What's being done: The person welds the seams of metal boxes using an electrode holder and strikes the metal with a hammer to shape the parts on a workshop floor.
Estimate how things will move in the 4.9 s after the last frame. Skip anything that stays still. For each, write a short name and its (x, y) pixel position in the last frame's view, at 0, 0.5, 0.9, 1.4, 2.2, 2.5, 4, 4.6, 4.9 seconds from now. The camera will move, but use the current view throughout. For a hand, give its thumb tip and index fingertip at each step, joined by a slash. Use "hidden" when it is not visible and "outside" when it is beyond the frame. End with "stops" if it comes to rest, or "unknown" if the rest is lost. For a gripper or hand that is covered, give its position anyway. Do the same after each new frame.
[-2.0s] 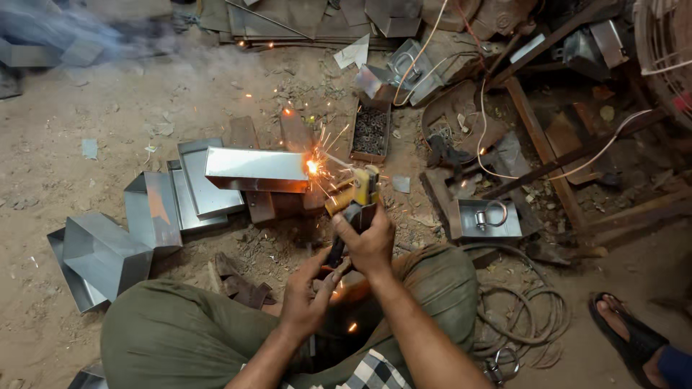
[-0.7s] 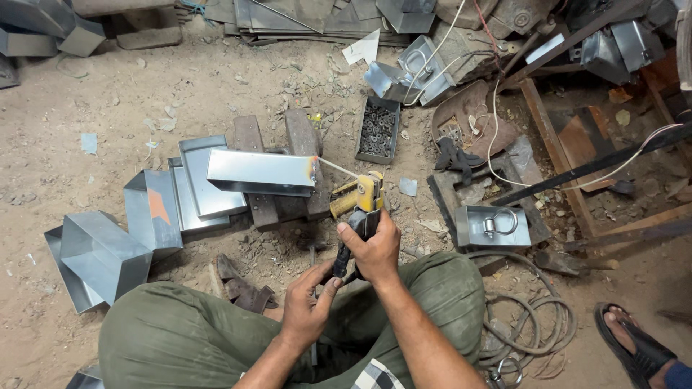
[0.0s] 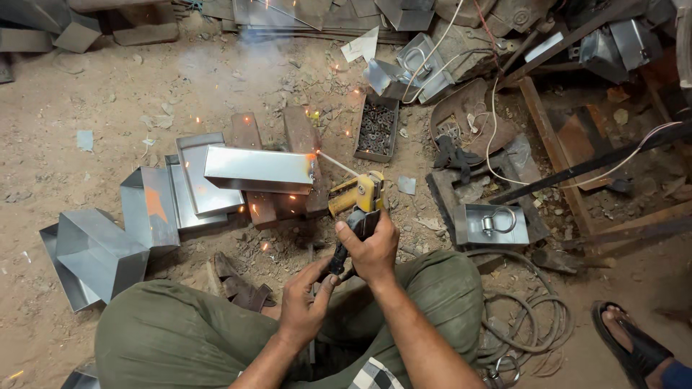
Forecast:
shiny rectangular sheet-metal box with welded corners: (259, 170) (259, 170) (259, 170) (259, 170) (257, 156) (252, 183) (265, 167) stops
yellow and black electrode holder: (361, 215) (358, 214) (358, 213) (362, 216) (387, 210) (387, 209) (363, 226) stops
left hand: (334, 276)/(333, 258) (334, 276)/(333, 257) (330, 275)/(331, 254) (326, 273)/(324, 252) (244, 153)/(246, 153) (260, 164)/(266, 159) (341, 279)/(334, 260) stops
right hand: (338, 224)/(356, 214) (337, 222)/(354, 210) (341, 224)/(356, 214) (340, 221)/(357, 217) (363, 209)/(381, 206) (363, 211)/(380, 208) (340, 231)/(359, 217) stops

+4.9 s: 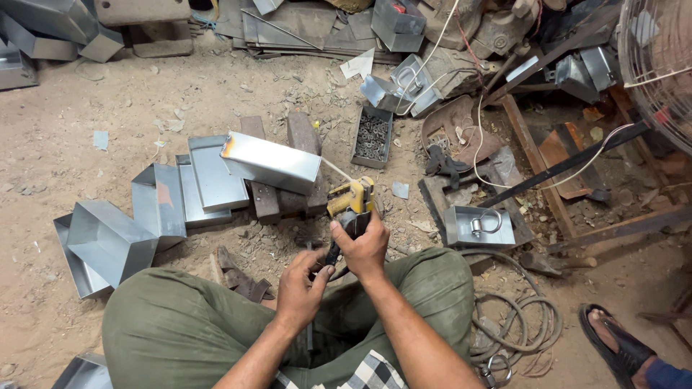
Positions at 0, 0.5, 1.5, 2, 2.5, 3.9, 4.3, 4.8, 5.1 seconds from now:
yellow and black electrode holder: (354, 218) (353, 218) (353, 223) (350, 220) (349, 221) (347, 228) (363, 221) (381, 214) (378, 211)
left hand: (330, 269)/(327, 253) (331, 269)/(327, 252) (325, 271)/(325, 252) (327, 274)/(323, 260) (327, 275)/(325, 260) (329, 277)/(326, 264) (325, 281)/(321, 268) (329, 316)/(305, 300) (332, 318)/(311, 299)
right hand: (335, 222)/(352, 212) (334, 223)/(351, 212) (331, 225)/(353, 215) (329, 227)/(348, 218) (330, 230)/(346, 221) (329, 238)/(339, 242) (337, 241)/(347, 240) (362, 211)/(375, 216) (362, 211)/(376, 217)

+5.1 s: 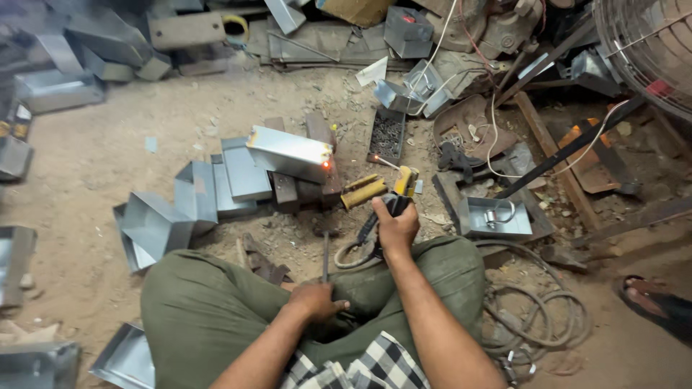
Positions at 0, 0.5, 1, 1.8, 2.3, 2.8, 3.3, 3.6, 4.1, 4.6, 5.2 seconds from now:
shiny rectangular sheet-metal box with welded corners: (289, 153) (289, 153) (301, 156) (293, 167) (294, 172) (298, 167) (294, 166) stops
yellow and black electrode holder: (394, 202) (398, 204) (403, 199) (401, 199) (400, 198) (397, 200) (401, 202) (418, 203) (419, 227) stops
hammer with dark metal handle: (325, 272) (325, 272) (325, 272) (325, 272) (325, 272) (325, 272) (325, 272) (325, 272) (329, 272) (328, 274) (342, 262)
left hand: (350, 306)/(329, 288) (249, 198)/(227, 165) (291, 160)/(303, 134) (286, 182)/(289, 182) (302, 148)/(304, 150) (300, 161)/(304, 162) (308, 190)/(305, 171) (337, 276)/(326, 260) (340, 299)/(321, 282) (333, 271)/(323, 278) (329, 257)/(312, 263)
right hand: (377, 201)/(391, 208) (380, 199)/(392, 205) (380, 199)/(393, 205) (373, 201)/(387, 208) (374, 203)/(388, 210) (368, 207)/(387, 201) (375, 206)/(393, 204) (422, 183)/(418, 189) (417, 203)/(418, 213) (421, 196)/(423, 202) (339, 248)/(333, 246)

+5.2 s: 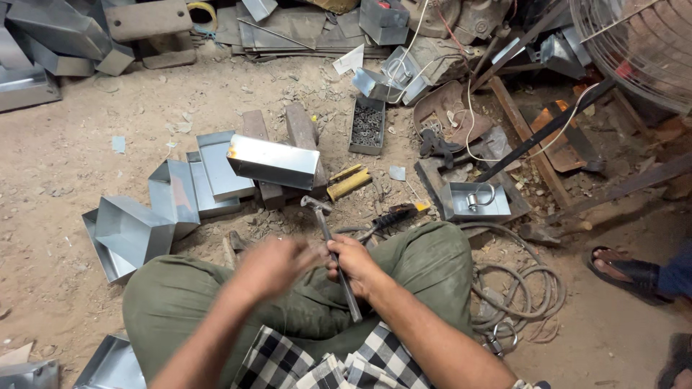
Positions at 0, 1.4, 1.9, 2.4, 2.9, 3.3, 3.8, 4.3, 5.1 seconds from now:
shiny rectangular sheet-metal box with welded corners: (272, 162) (285, 164) (272, 168) (285, 165) (279, 162) (283, 162) (304, 144) stops
hammer with dark metal handle: (333, 255) (304, 226) (302, 232) (324, 224) (327, 221) (328, 218) (321, 215) (325, 218) (306, 223)
left hand: (318, 251)/(302, 259) (294, 173)/(290, 151) (314, 131)/(306, 142) (321, 131)/(309, 143) (313, 127)/(302, 140) (317, 130)/(306, 138) (291, 152)/(286, 124) (314, 190)/(308, 168) (295, 134)/(282, 112)
right hand: (329, 241)/(322, 240) (308, 238)/(307, 221) (298, 252)/(301, 232) (322, 247)/(326, 226) (320, 243)/(325, 221) (325, 238)/(325, 215) (314, 239)/(320, 214) (314, 240)/(320, 215) (300, 244)/(305, 217)

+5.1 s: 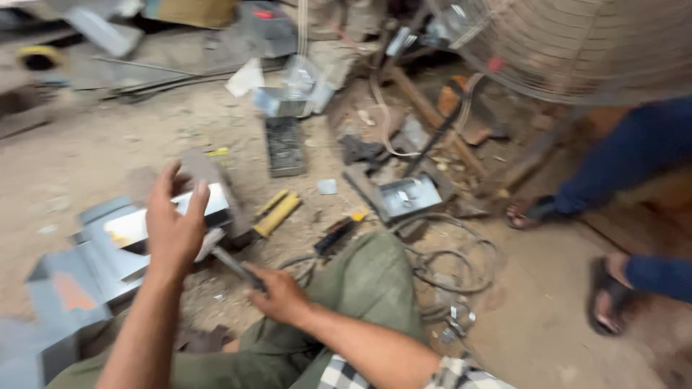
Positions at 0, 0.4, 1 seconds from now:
shiny rectangular sheet-metal box with welded corners: (168, 220) (168, 220) (187, 211)
hammer with dark metal handle: (242, 272) (255, 260) (250, 268)
left hand: (197, 186)/(178, 163) outside (222, 174)/(215, 183)
right hand: (246, 292)/(245, 261) (258, 278)/(259, 250) (260, 282)/(255, 257)

